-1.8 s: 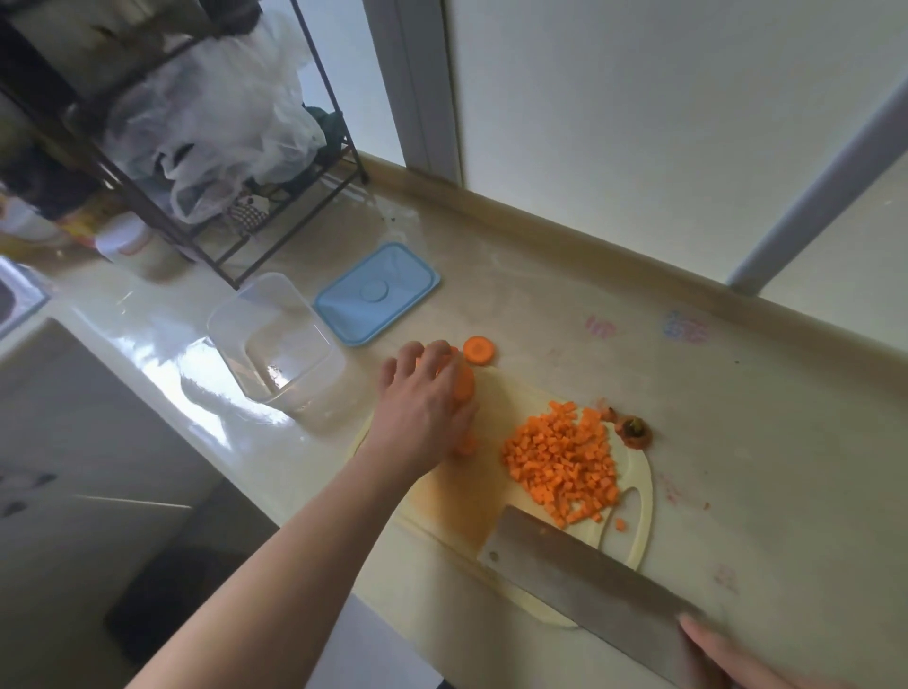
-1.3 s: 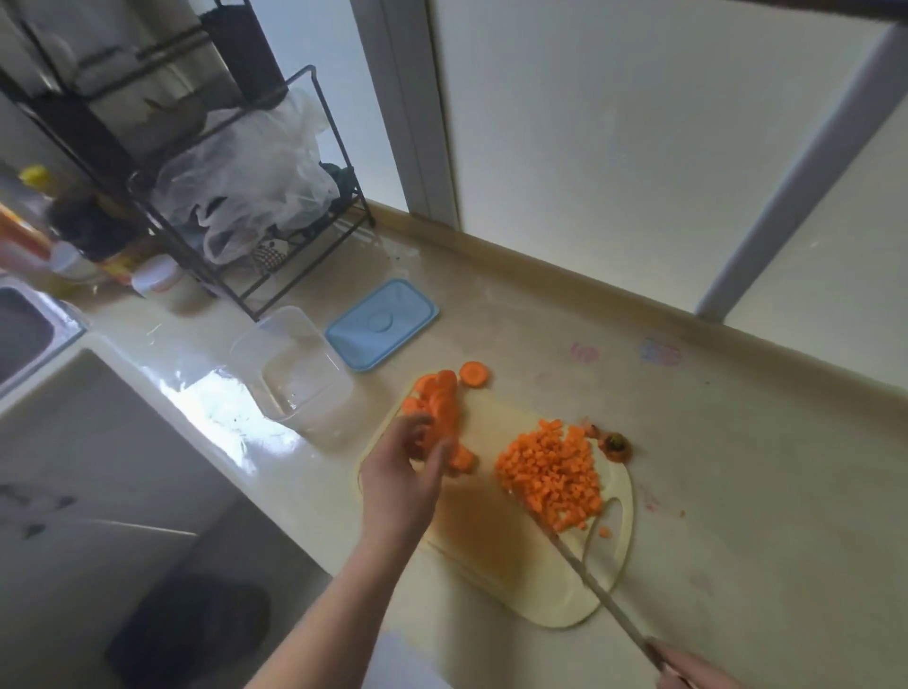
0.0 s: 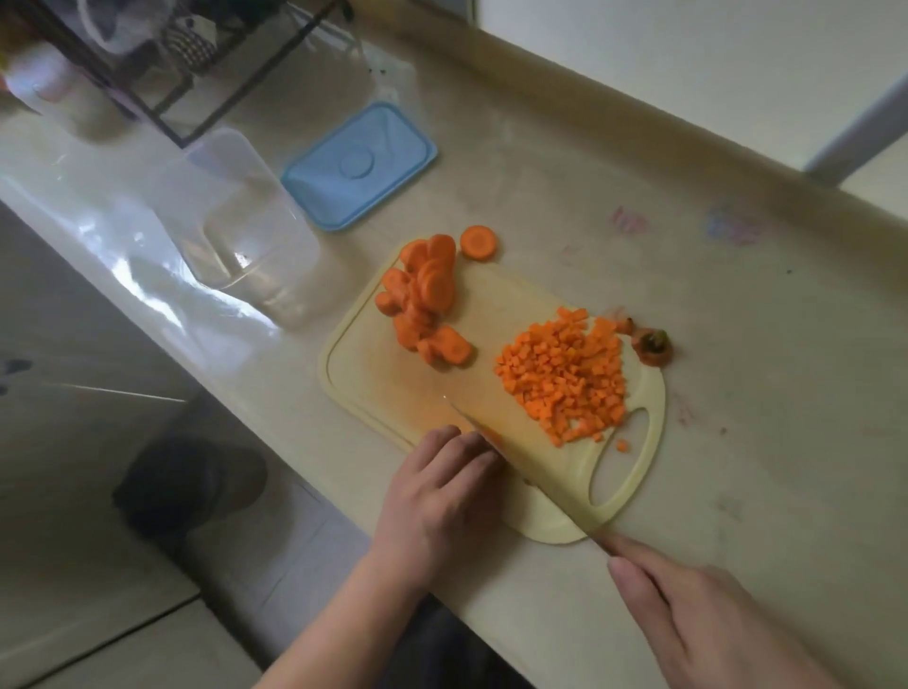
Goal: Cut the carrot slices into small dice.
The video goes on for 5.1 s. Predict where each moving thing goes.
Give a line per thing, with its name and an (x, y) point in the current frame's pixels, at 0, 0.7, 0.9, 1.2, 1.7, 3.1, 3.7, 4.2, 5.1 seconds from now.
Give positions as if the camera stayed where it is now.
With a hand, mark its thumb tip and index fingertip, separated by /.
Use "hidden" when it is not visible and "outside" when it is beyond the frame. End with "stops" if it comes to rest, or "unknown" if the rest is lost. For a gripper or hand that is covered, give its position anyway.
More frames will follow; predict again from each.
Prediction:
steel cleaver: (546, 490) (545, 509) (540, 501) (550, 523) (541, 494) (517, 516) (507, 502) (552, 535) (721, 552)
small bunch of carrot pieces: (487, 439) (478, 446) (475, 449) (480, 447) (476, 456) (495, 458) (495, 457) (516, 464) (498, 461)
left hand: (484, 471)/(495, 448) (487, 470)/(490, 454) (486, 470)/(486, 460) (485, 475)/(485, 463) (481, 472)/(479, 467) (467, 493)/(477, 477) (473, 490)/(481, 478) (371, 398)/(400, 390) (477, 447)/(498, 440)
right hand: (685, 598)/(580, 502) (659, 599)/(573, 543) (639, 573)/(570, 558) (670, 618)/(581, 563) (630, 561)/(616, 586) (630, 601)/(551, 548) (584, 573)/(544, 544) (649, 609)/(621, 567) (896, 671)/(819, 585)

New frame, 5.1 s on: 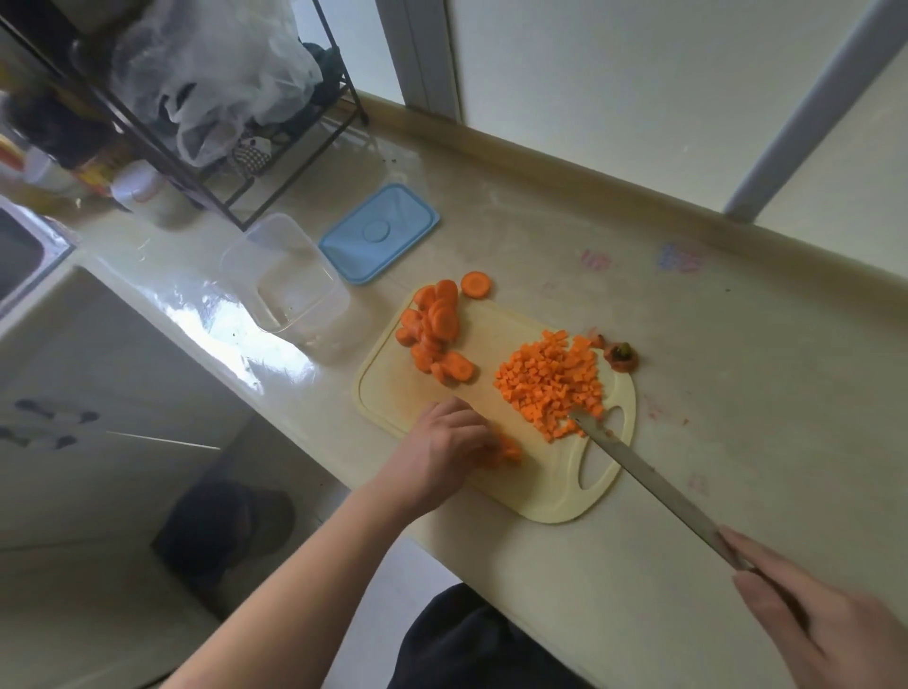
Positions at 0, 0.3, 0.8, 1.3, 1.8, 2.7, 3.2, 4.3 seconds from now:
small bunch of carrot pieces: (499, 452) (498, 451) (507, 453) (511, 452) (522, 447) (510, 435) (502, 444) (510, 445)
left hand: (484, 447)/(500, 440) (475, 447)/(497, 441) (515, 459)/(499, 446) (520, 449)/(513, 443) (508, 442)/(512, 440) (507, 424)/(504, 419) (479, 438)/(500, 430) (503, 443)/(510, 444)
right hand: (783, 556)/(740, 513) (761, 566)/(720, 517) (774, 575)/(730, 524) (783, 568)/(740, 522) (765, 560)/(728, 512) (751, 573)/(721, 525) (749, 568)/(726, 528) (750, 563)/(715, 523)

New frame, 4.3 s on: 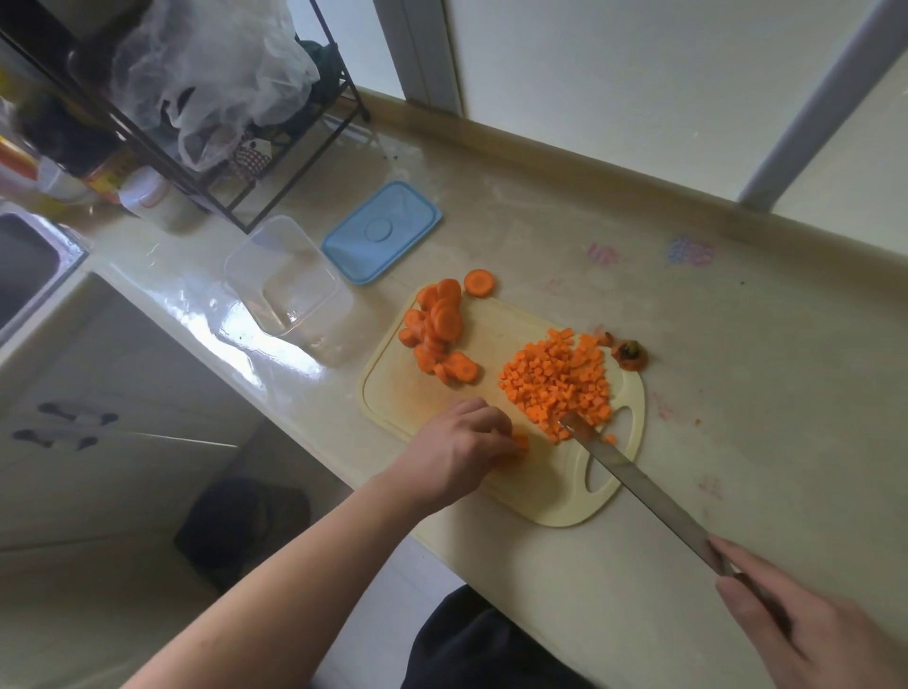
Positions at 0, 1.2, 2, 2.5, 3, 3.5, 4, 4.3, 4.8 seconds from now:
steel cleaver: (657, 503) (660, 508) (551, 455) (560, 452) (563, 463) (559, 448) (557, 468) (555, 445) (555, 475)
left hand: (508, 445)/(515, 445) (501, 467)/(510, 428) (520, 450)/(513, 443) (524, 457)/(506, 436) (513, 467)/(522, 451) (513, 466)/(521, 445) (510, 469)/(519, 451) (514, 461)/(515, 450) (514, 461)/(514, 453)
right hand: (762, 576)/(726, 532) (763, 582)/(723, 539) (603, 498)/(586, 517) (623, 496)/(585, 505) (647, 522)/(602, 495) (619, 489)/(611, 521) (627, 520)/(582, 495) (612, 483)/(617, 526) (622, 521)/(577, 513)

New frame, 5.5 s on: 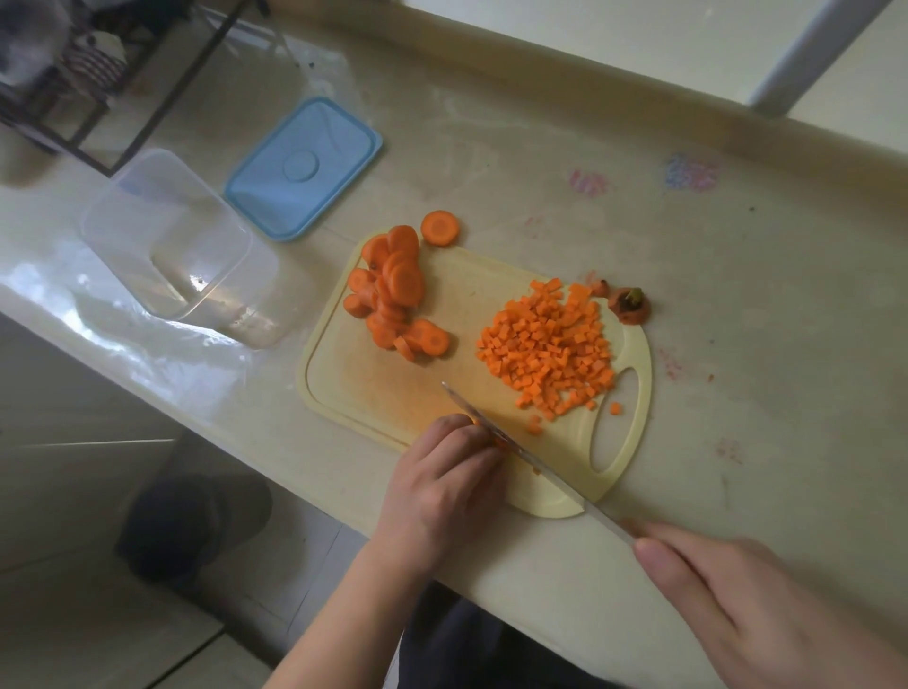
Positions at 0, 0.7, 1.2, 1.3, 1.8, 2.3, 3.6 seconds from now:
steel cleaver: (556, 480) (545, 482) (514, 461) (525, 463) (543, 461) (567, 429) (602, 444)
small bunch of carrot pieces: (501, 438) (496, 436) (504, 430) (503, 436) (531, 419) hidden hidden
left hand: (495, 453)/(496, 441) (483, 462)/(484, 453) (490, 461)/(490, 452) (471, 459)/(472, 456) (393, 435)/(401, 415) (352, 387)/(360, 368) (553, 400)/(519, 411)
right hand: (671, 552)/(598, 541) (652, 544)/(600, 553) (603, 524)/(577, 552) (616, 522)/(579, 545) (632, 506)/(620, 538) (668, 493)/(636, 436) (672, 495)/(668, 438)

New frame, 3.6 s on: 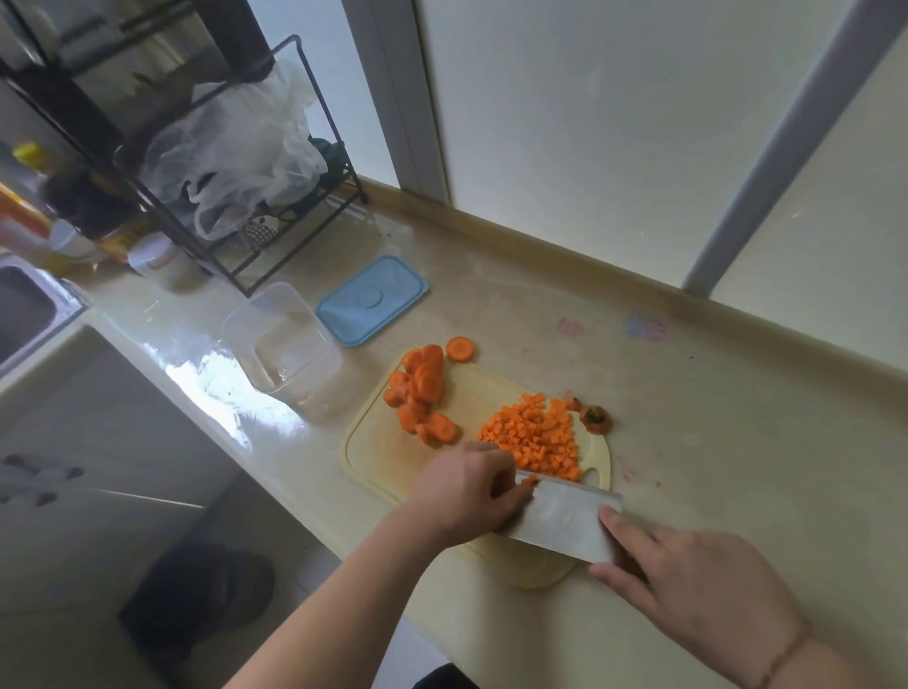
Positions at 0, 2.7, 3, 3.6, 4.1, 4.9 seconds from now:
steel cleaver: (556, 517) hidden hidden (483, 530) (473, 523) (477, 531)

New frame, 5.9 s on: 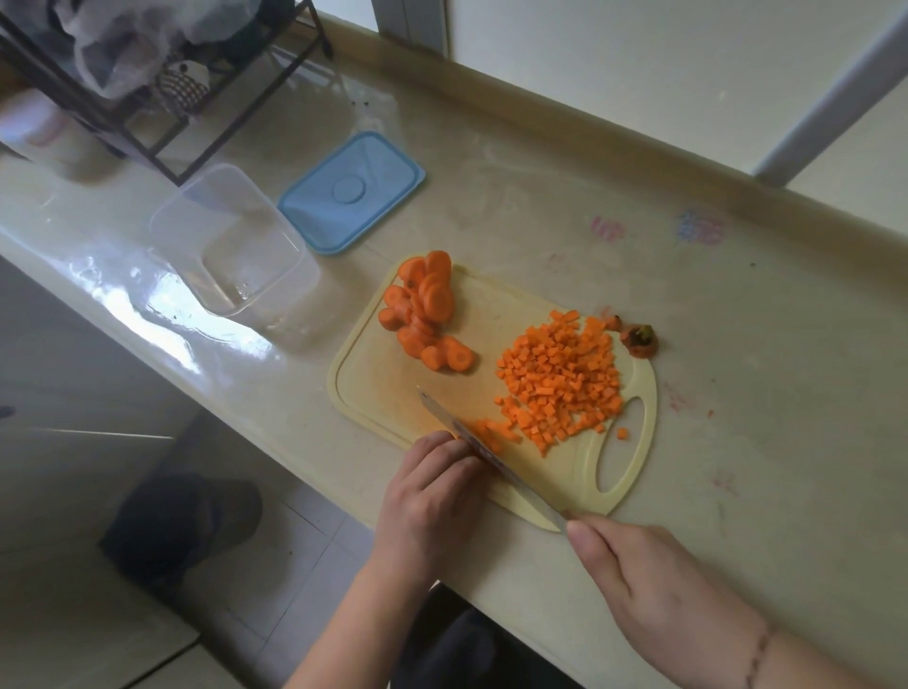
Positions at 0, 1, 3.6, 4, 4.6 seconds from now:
steel cleaver: (506, 473) (486, 459) (664, 510) (629, 480) (553, 459)
small bunch of carrot pieces: (487, 433) (488, 438) (492, 449) (483, 458) (487, 448)
left hand: (476, 456)/(476, 452) (463, 460)/(464, 466) (487, 439)/(499, 412) (482, 462)/(495, 420) (493, 469)/(471, 427)
right hand: (580, 524)/(555, 556) (553, 509)/(542, 553) (749, 621)/(723, 569) (681, 576)/(658, 569) (607, 513)/(586, 519)

